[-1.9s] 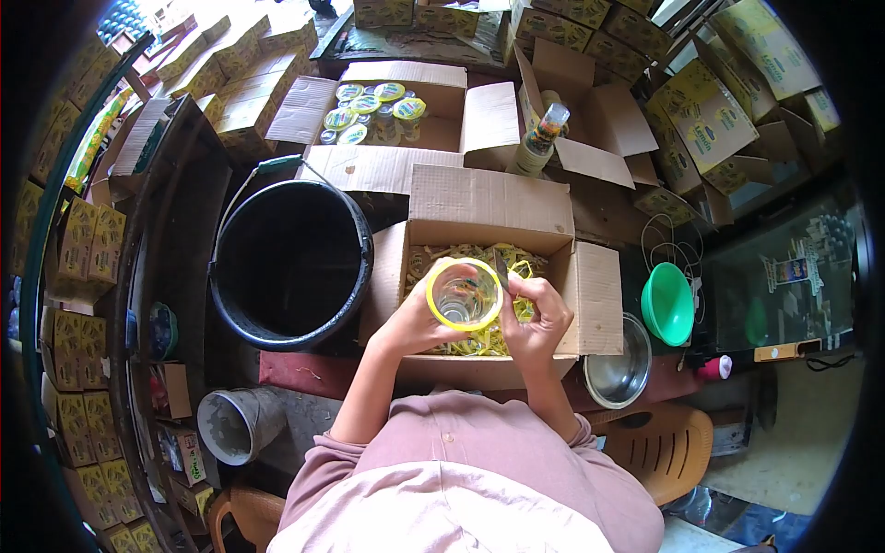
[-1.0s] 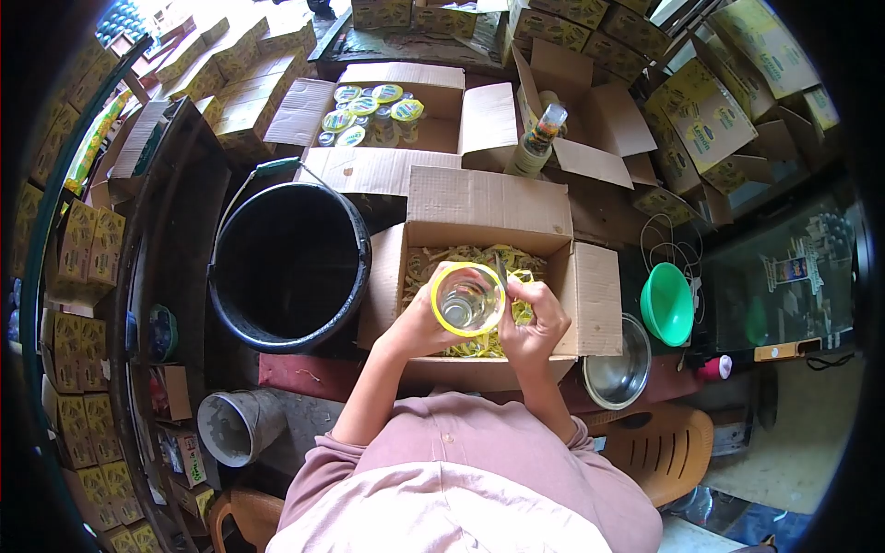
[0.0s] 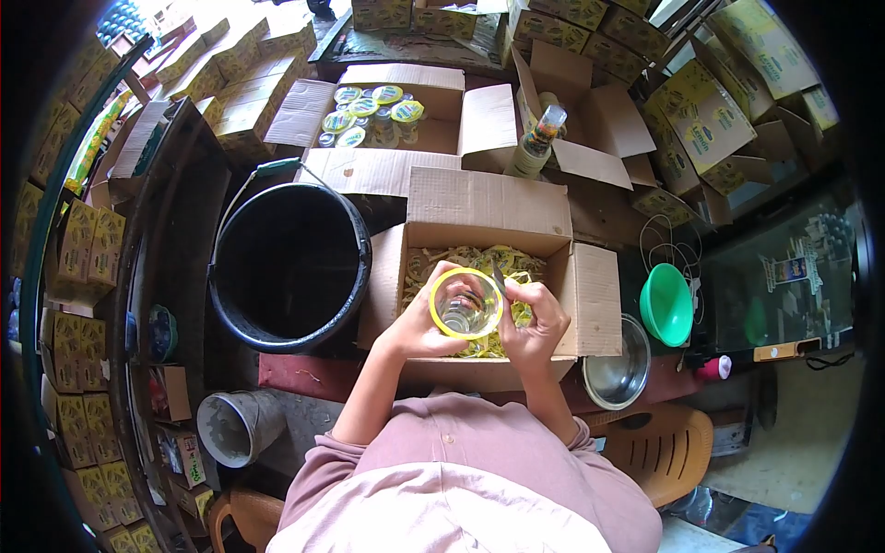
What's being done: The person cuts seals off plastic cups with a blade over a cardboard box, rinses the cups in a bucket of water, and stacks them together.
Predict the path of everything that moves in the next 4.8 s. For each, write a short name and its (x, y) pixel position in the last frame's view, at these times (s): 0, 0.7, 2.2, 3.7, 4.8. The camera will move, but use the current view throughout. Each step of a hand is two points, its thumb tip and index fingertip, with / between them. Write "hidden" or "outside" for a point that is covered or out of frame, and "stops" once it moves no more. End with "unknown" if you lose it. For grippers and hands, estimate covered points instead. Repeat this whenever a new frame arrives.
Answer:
metal cutter blade: (498, 274) (504, 277) (503, 286) (520, 279) (511, 295)
left hand: (476, 339)/(472, 274) (481, 337)/(466, 272) (484, 322)/(471, 268) (481, 329)/(477, 270) (478, 330)/(461, 265)
right hand: (502, 296)/(506, 290) (503, 301)/(511, 293) (499, 305)/(507, 287) (513, 299)/(524, 280) (504, 314)/(513, 301)

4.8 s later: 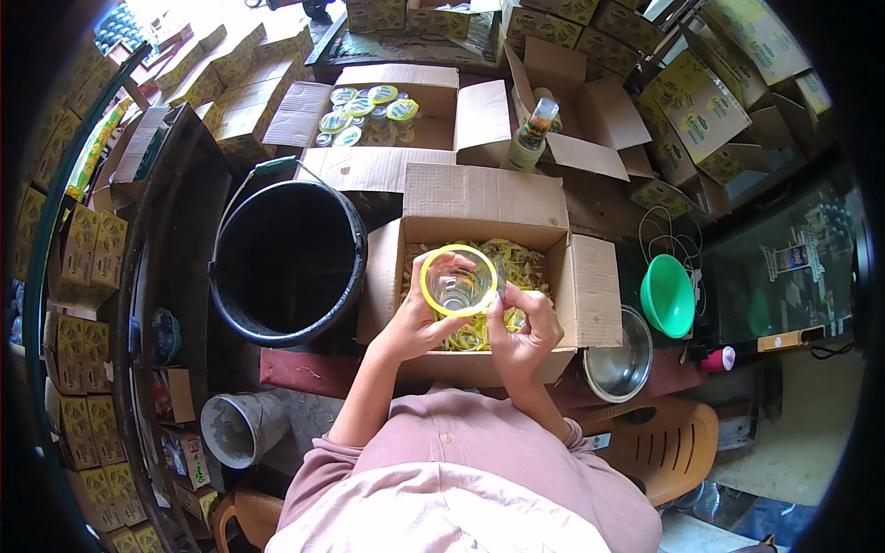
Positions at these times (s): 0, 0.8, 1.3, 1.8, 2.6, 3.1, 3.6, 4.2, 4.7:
clear printed plastic cup with yellow rim: (458, 282) (465, 292) (468, 294) (445, 286) (462, 291) (364, 264) (311, 259) (320, 259) (544, 121)
metal cutter blade: (501, 278) (507, 271) (508, 277) (532, 298) (579, 348) (578, 346) (581, 344) (581, 344) hidden
left hand: (471, 317)/(452, 253) (474, 328)/(458, 261) (475, 329)/(464, 266) (450, 296)/(442, 248) (435, 266)/(466, 265) (323, 250)/(355, 230) (290, 265)/(305, 242) (234, 330)/(260, 294) (251, 288)/(235, 279)
right hand: (497, 300)/(505, 286) (503, 292)/(512, 275) (502, 298)/(511, 284) (533, 301)/(527, 278) (574, 347)/(597, 334) (583, 343)/(603, 335) (440, 305)/(473, 248) (320, 291)/(319, 243) (563, 119)/(579, 110)

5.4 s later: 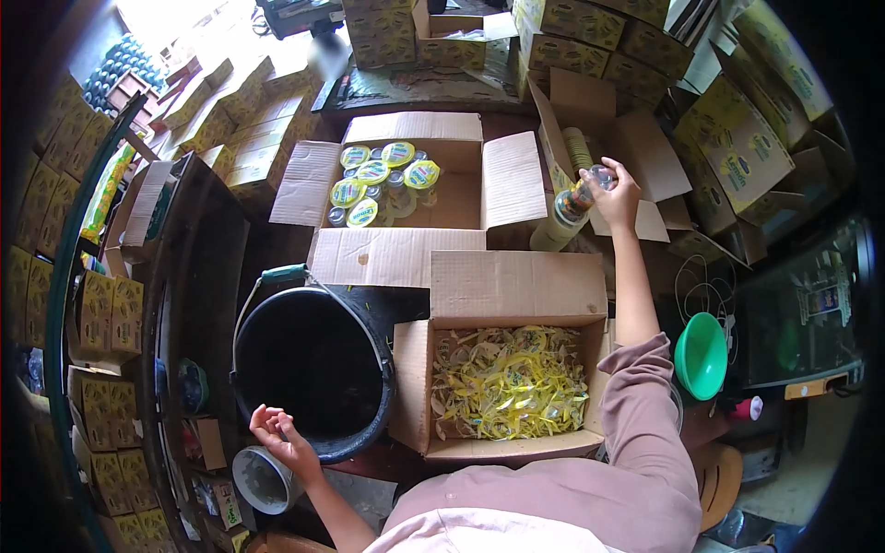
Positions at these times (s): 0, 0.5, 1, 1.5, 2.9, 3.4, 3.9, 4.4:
clear printed plastic cup with yellow rim: (585, 192) (579, 192) (609, 203) (708, 312) (651, 428) (642, 437) (649, 430) (642, 440)
stack of nested yellow-rimmed plastic cups: (561, 223) (562, 220) (576, 217) (636, 291) (537, 464) (529, 470) (528, 476) (520, 487)
left hand: (279, 415)/(265, 405) (278, 415)/(265, 405) (277, 415)/(266, 408) (314, 430)/(305, 420) (446, 479)/(442, 469) (447, 482)/(438, 467) (430, 490)/(436, 476) (421, 490)/(416, 484)
right hand: (584, 172)/(604, 163) (556, 212)/(576, 198) (578, 208)/(598, 197) (684, 301)/(665, 279) (614, 435)/(583, 407) (603, 445)/(575, 416) (613, 441)/(583, 408) (605, 447)/(575, 418)

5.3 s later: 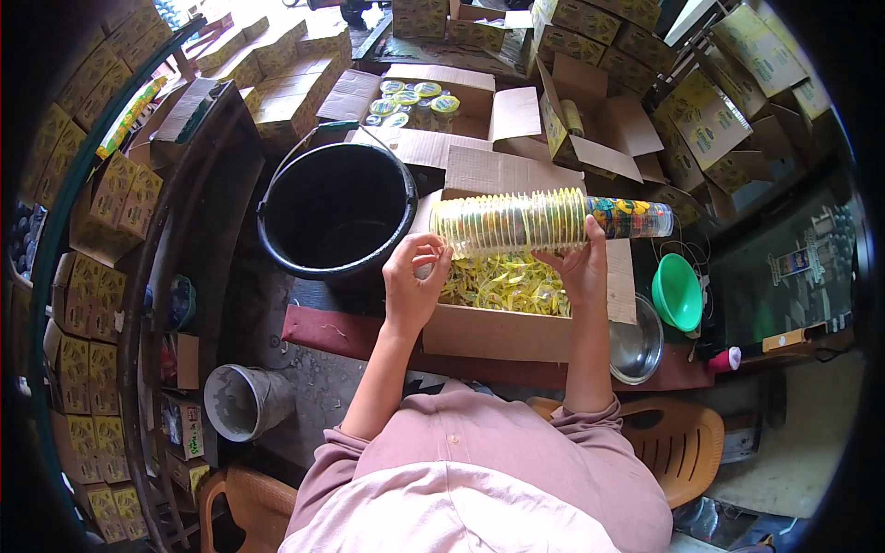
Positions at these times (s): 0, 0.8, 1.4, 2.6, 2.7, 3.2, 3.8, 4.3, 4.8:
clear printed plastic cup with yellow rim: (626, 218) (621, 220) (613, 223) (608, 224) (616, 208) (627, 201) (624, 191) (619, 195) (614, 192)
stack of nested yellow-rimmed plastic cups: (534, 223) (530, 222) (521, 224) (516, 217) (523, 205) (535, 188) (537, 173) stops
left hand: (447, 250)/(442, 243) (452, 249)/(442, 238) (444, 253)/(445, 246) (442, 239)/(437, 234) (449, 229)/(445, 224) (463, 206)/(479, 202) (477, 186)/(485, 179) (488, 187)/(488, 180) (486, 191)/(502, 184)
right hand: (589, 219)/(568, 206) (581, 221)/(563, 206) (569, 223)/(549, 212) (562, 217)/(545, 207) (574, 201)/(551, 192) (593, 190)/(567, 177) (590, 177)/(569, 165) (588, 180)/(565, 171) (581, 180)/(557, 167)

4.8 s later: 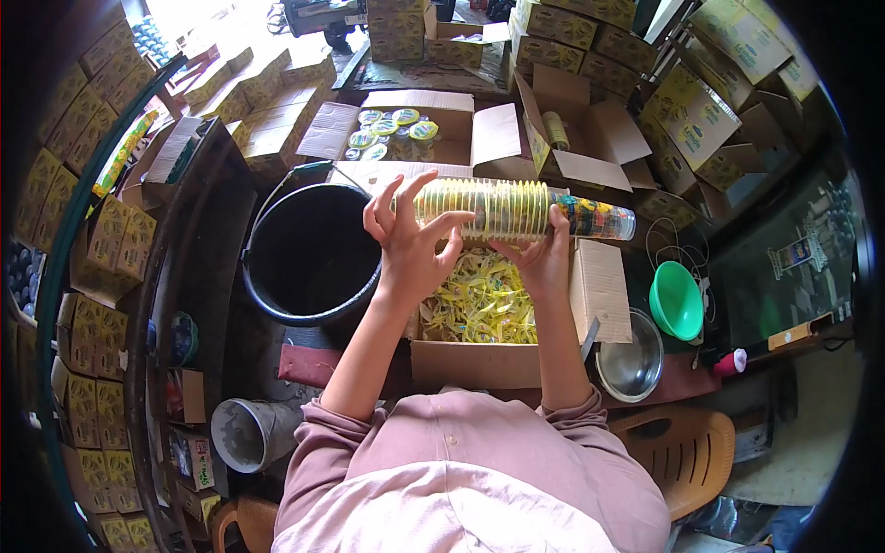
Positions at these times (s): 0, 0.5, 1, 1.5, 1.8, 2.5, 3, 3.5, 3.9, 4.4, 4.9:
clear printed plastic cup with yellow rim: (592, 217) (586, 213) (585, 211) (586, 213) (585, 214) (579, 217) (579, 217) (576, 218) (572, 216) stops
stack of nested yellow-rimmed plastic cups: (499, 209) (496, 206) (495, 204) (498, 204) (496, 206) (491, 210) (491, 212) (489, 211) (486, 212) stops
left hand: (452, 234)/(466, 226) (463, 227)/(462, 219) (470, 232)/(463, 217) (472, 231)/(467, 215) (474, 235)/(485, 206) (482, 237)/(481, 217) (486, 238)/(478, 218) (486, 238)/(483, 214) (485, 239)/(494, 217) (486, 239)/(493, 222) (496, 239)/(489, 221)
right hand: (554, 209)/(530, 196) (548, 204)/(526, 194) (548, 203)/(525, 194) (551, 202)/(525, 195) (549, 206)/(523, 196) (541, 208)/(519, 200) (540, 209)/(520, 200) (537, 211)/(517, 203) (533, 211)/(513, 204) (530, 211)/(512, 205) (525, 212)/(509, 205)

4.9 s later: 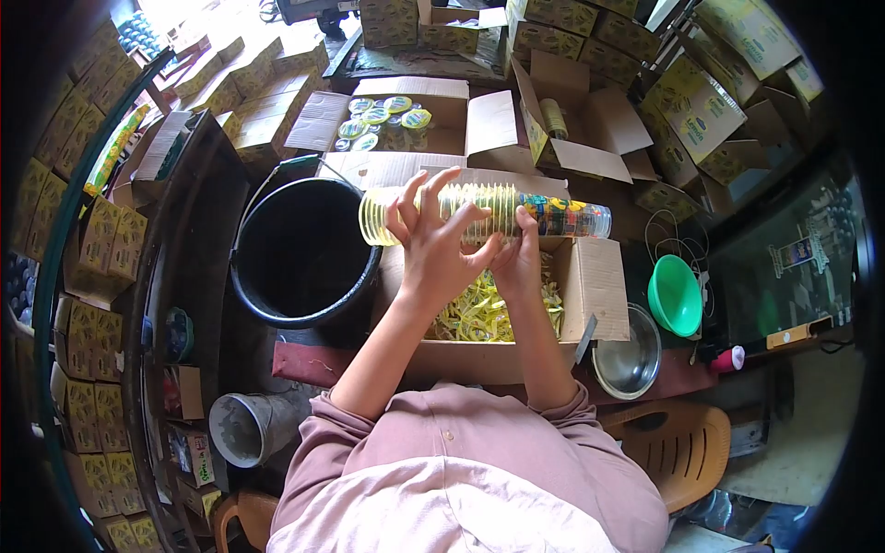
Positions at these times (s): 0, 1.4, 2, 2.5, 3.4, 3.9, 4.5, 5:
clear printed plastic cup with yellow rim: (564, 217) (562, 218) (513, 116) (363, 39) (379, 37) (380, 36) (403, 40) (402, 44)
stack of nested yellow-rimmed plastic cups: (473, 214) (476, 214) (471, 213) (400, 140) (410, 150) (411, 150) (420, 157) (419, 165)
left hand: (489, 241)/(481, 223) (493, 236)/(487, 168) (470, 224)/(454, 176) (402, 143)/(392, 132) (408, 157)/(394, 135) (414, 162)/(379, 138) (427, 176)/(393, 136) (428, 184)/(393, 141)
right hand: (521, 210)/(503, 202) (516, 213)/(498, 201) (495, 160)/(487, 164) (463, 243)/(463, 231) (459, 260)/(458, 241) (463, 260)/(450, 221) (465, 269)/(455, 210) (468, 275)/(452, 216)

